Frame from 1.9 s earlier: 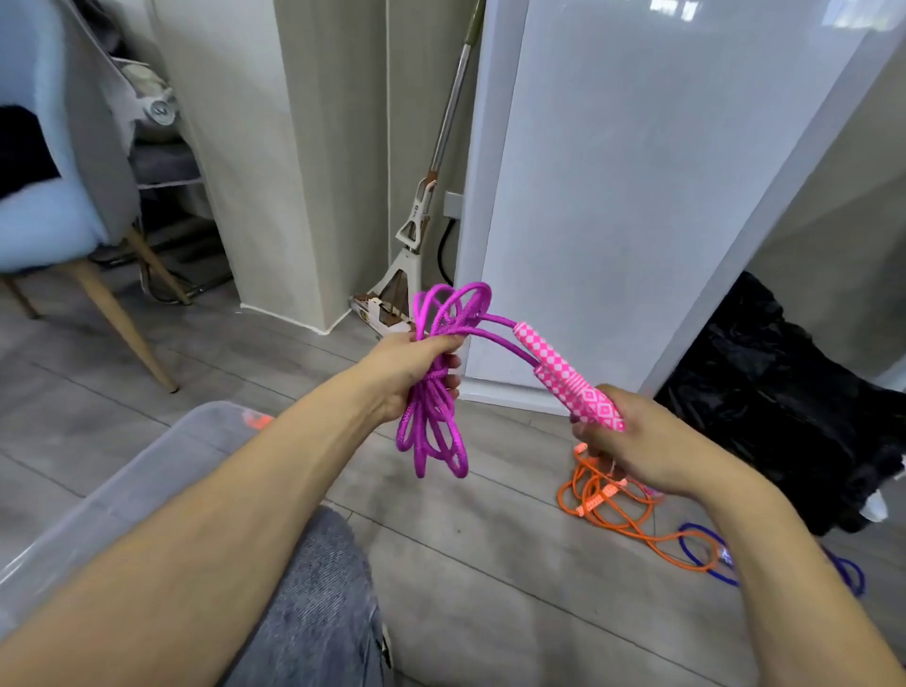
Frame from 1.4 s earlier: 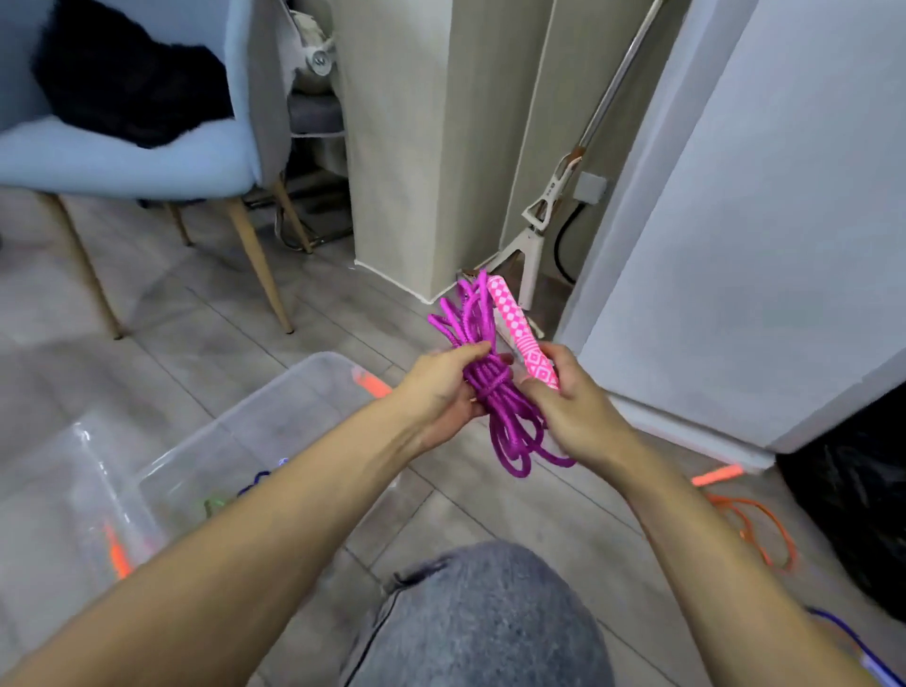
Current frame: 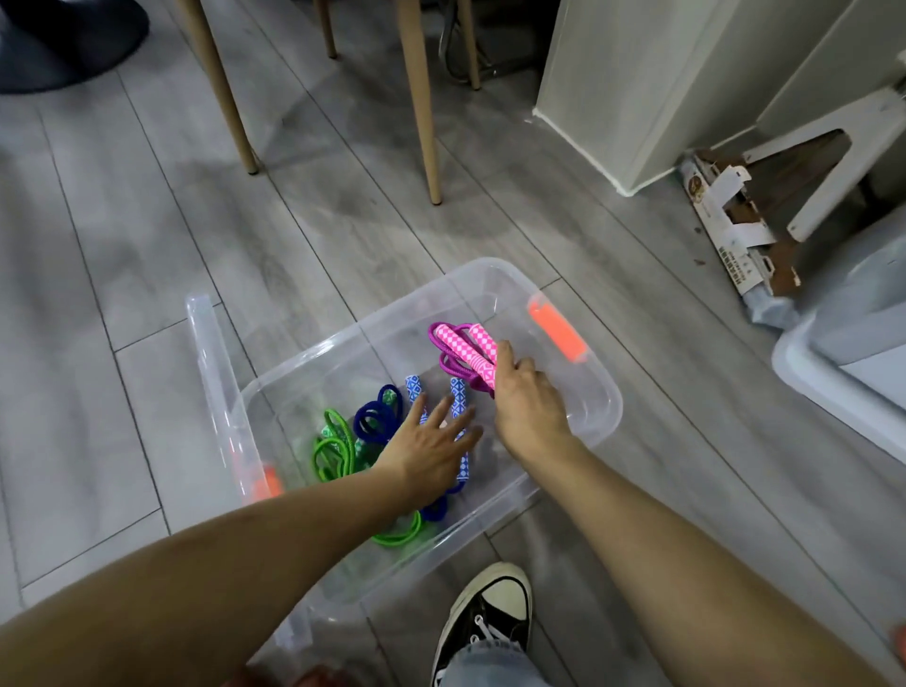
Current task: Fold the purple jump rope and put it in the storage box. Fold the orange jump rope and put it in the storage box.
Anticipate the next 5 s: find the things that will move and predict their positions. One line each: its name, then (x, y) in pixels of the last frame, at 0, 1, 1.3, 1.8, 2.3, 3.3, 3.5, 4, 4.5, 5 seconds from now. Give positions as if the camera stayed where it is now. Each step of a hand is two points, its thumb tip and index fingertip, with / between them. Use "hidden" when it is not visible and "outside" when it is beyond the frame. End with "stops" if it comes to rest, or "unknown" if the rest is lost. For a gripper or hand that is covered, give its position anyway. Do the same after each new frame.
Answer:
purple jump rope with pink handles: (464, 354) (452, 420) (457, 432) (454, 436) (491, 493) stops
left hand: (460, 458)/(479, 420) (458, 437)/(476, 400) (465, 447)/(474, 416) (457, 439)/(458, 407) (519, 399)/(525, 353) unknown
right hand: (507, 393)/(507, 338) (474, 412)/(477, 359) (502, 396)/(507, 347) (497, 388)/(503, 342) (584, 413)/(592, 356) unknown

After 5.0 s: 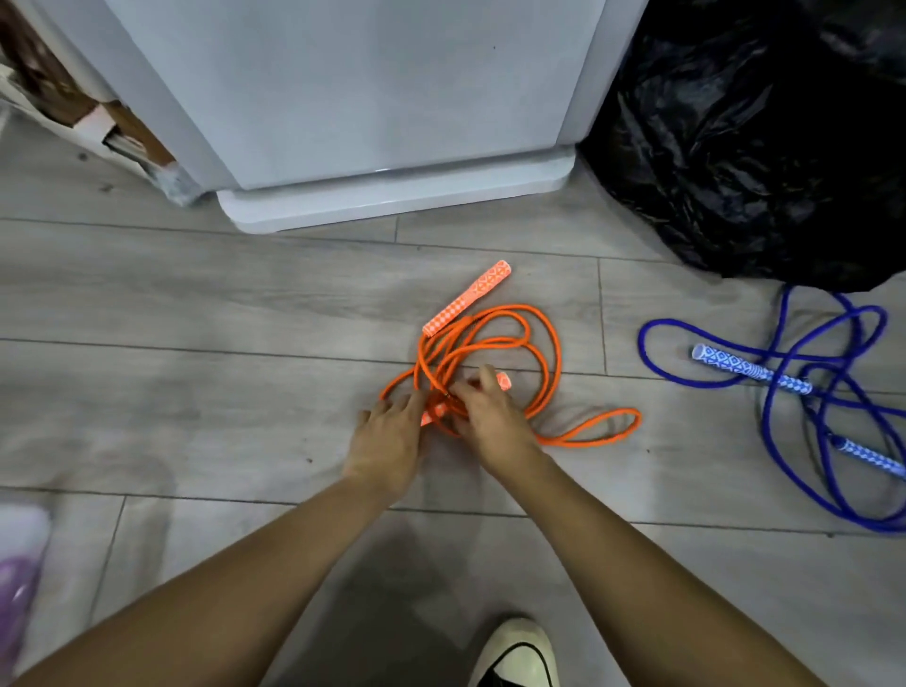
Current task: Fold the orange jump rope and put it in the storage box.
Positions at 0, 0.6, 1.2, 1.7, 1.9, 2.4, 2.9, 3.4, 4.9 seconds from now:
orange jump rope: (481, 361) (499, 381) (505, 389) (435, 401) (426, 473) outside hidden hidden hidden
left hand: (414, 438)/(424, 392) (274, 411)/(261, 412) (290, 435)/(296, 438) (233, 380)/(212, 301) (179, 340)/(186, 256) unknown
right hand: (445, 423)/(444, 395) (527, 420)/(529, 409) (448, 351)/(440, 342) (362, 341)/(367, 314) (254, 312)/(282, 254) unknown

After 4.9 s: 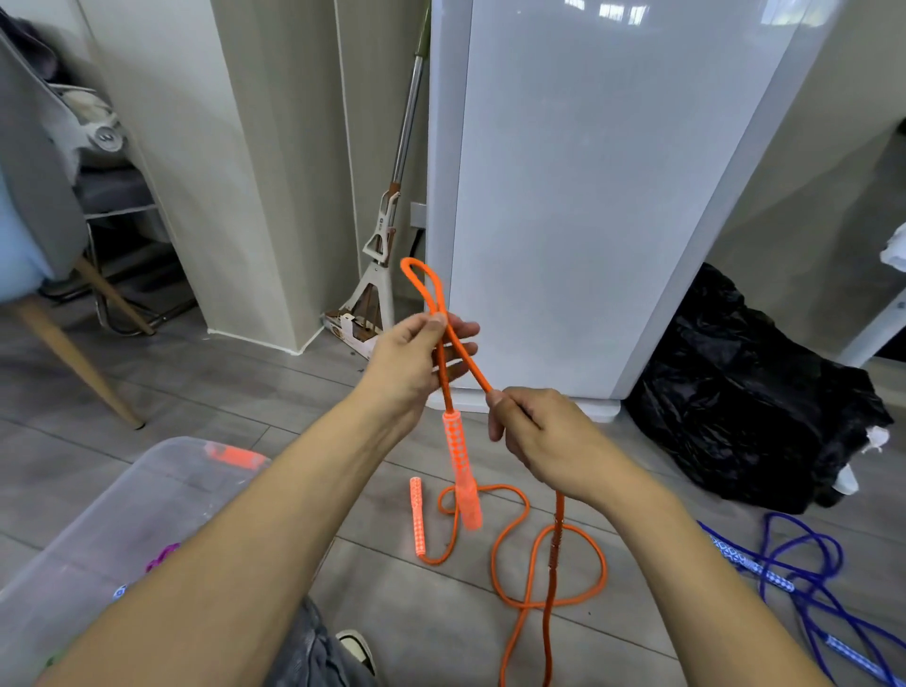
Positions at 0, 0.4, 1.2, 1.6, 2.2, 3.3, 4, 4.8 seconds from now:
orange jump rope: (474, 432) (473, 411) (494, 411) (477, 406) (458, 365) (466, 371) (469, 373) (408, 333)
left hand: (435, 317)/(456, 325) (362, 311)/(366, 304) (506, 369)/(514, 394) (477, 351)/(484, 370) (463, 334)/(484, 343) (459, 331)/(486, 332) (458, 333)/(482, 348) (392, 301)/(406, 303)
right hand: (489, 393)/(497, 440) (531, 423)/(537, 462) (519, 362)/(516, 395) (525, 372)/(533, 408) (537, 352)/(533, 385) (465, 383)/(465, 405) (507, 369)/(488, 403) (508, 401)/(517, 443)

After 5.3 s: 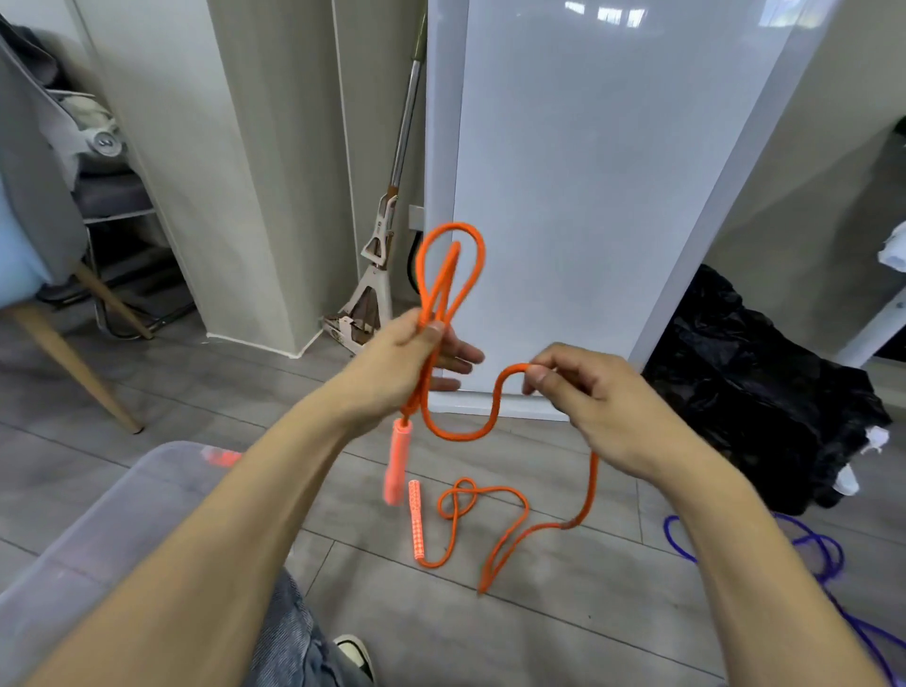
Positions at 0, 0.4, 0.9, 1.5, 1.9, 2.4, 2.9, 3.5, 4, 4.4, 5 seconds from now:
orange jump rope: (432, 347) (494, 371) (413, 337) (460, 356) (484, 372) (348, 324) (461, 356) (456, 344) (402, 335) (479, 374) (392, 326)
left hand: (438, 323)/(454, 341) (495, 357)/(512, 374) (407, 300)/(419, 319) (471, 340)/(490, 360) (494, 353)/(501, 380) (340, 306)/(352, 310) (469, 338)/(483, 361) (454, 325)/(462, 347) (411, 309)/(422, 327) (490, 344)/(502, 367) (394, 302)/(404, 323)
right hand: (529, 371)/(527, 396) (523, 346)/(515, 368) (547, 365)/(555, 403) (522, 348)/(525, 386) (493, 374)/(501, 401) (533, 401)/(543, 445) (517, 364)/(516, 395) (527, 366)/(540, 406) (562, 345)/(557, 380) (503, 364)/(507, 390) (485, 396)/(489, 445)

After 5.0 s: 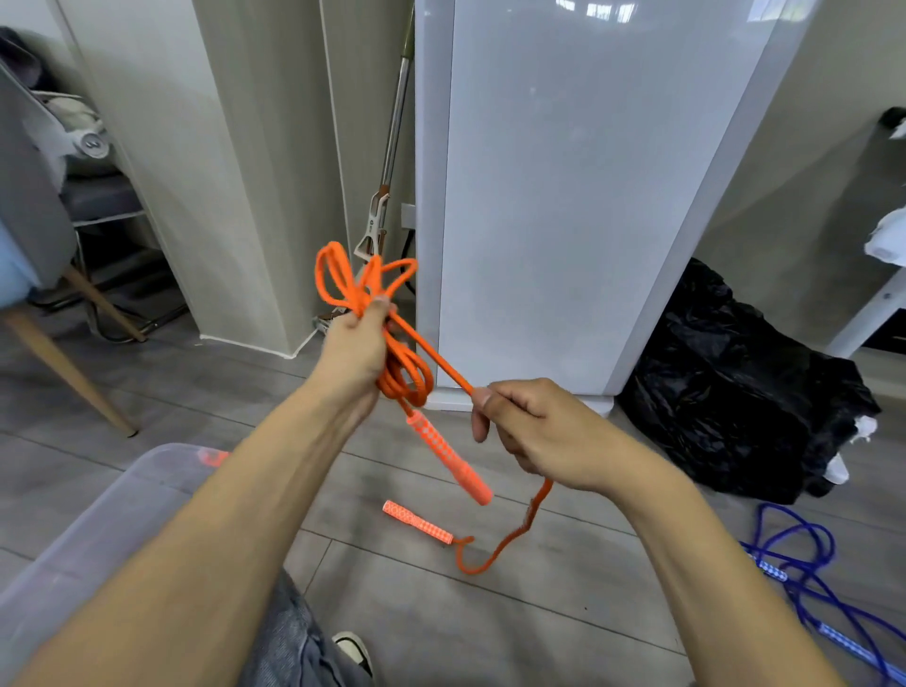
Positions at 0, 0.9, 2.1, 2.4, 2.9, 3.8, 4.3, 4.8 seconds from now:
orange jump rope: (382, 323) (472, 339) (426, 336) (472, 371) (387, 326) (511, 437) (538, 426) (464, 372)
left hand: (384, 300)/(394, 320) (487, 340)/(489, 361) (449, 326)/(465, 335) (489, 343)/(491, 375) (394, 301)/(400, 316) (496, 460)/(493, 465) (510, 443)/(504, 445) (433, 379)/(437, 374)
right hand: (476, 390)/(480, 440) (507, 360)/(511, 399) (536, 340)/(525, 368) (497, 370)/(498, 385) (521, 393)/(532, 427) (546, 286)/(533, 276) (515, 373)/(504, 371) (473, 436)/(488, 447)

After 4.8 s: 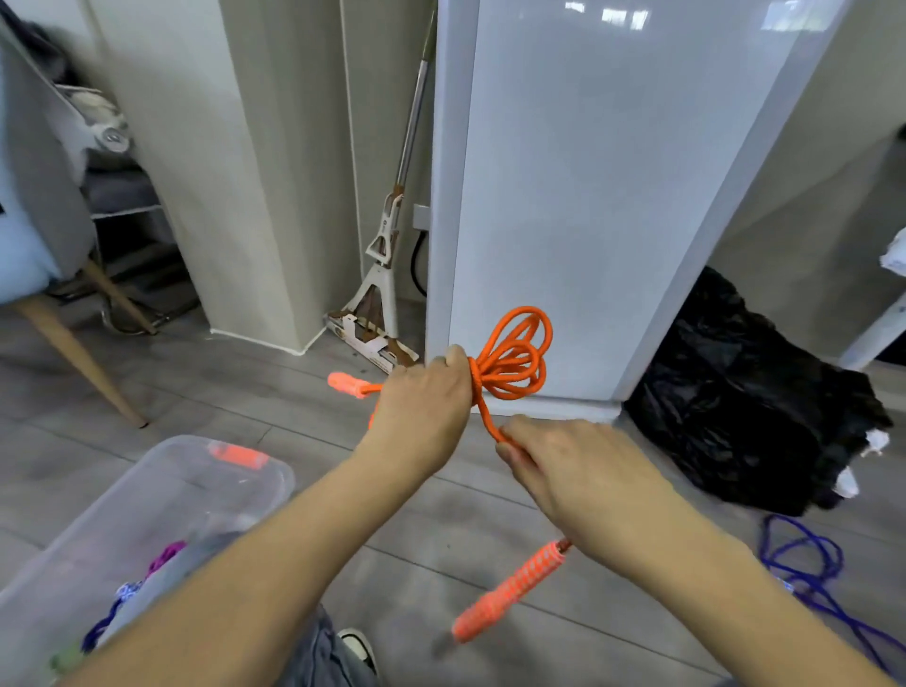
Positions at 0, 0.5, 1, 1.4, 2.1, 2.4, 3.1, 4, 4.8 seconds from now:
orange jump rope: (484, 374) (608, 464) (474, 348) (596, 502) (441, 338) (486, 365) (504, 365) (502, 377) (517, 363)
left hand: (451, 380)/(456, 375) (551, 465)/(546, 460) (450, 369)/(442, 373) (549, 497)/(552, 482) (460, 341)/(472, 352) (499, 366)/(516, 376) (515, 379)/(523, 391) (502, 391)/(515, 404) (511, 375)/(510, 408)
right hand: (494, 438)/(508, 449) (575, 372)/(580, 359) (503, 421)/(506, 439) (542, 403)/(553, 403) (557, 402)/(557, 415) (549, 349)/(553, 369) (565, 343)/(563, 359) (561, 377)/(559, 378) (575, 375)/(577, 360)

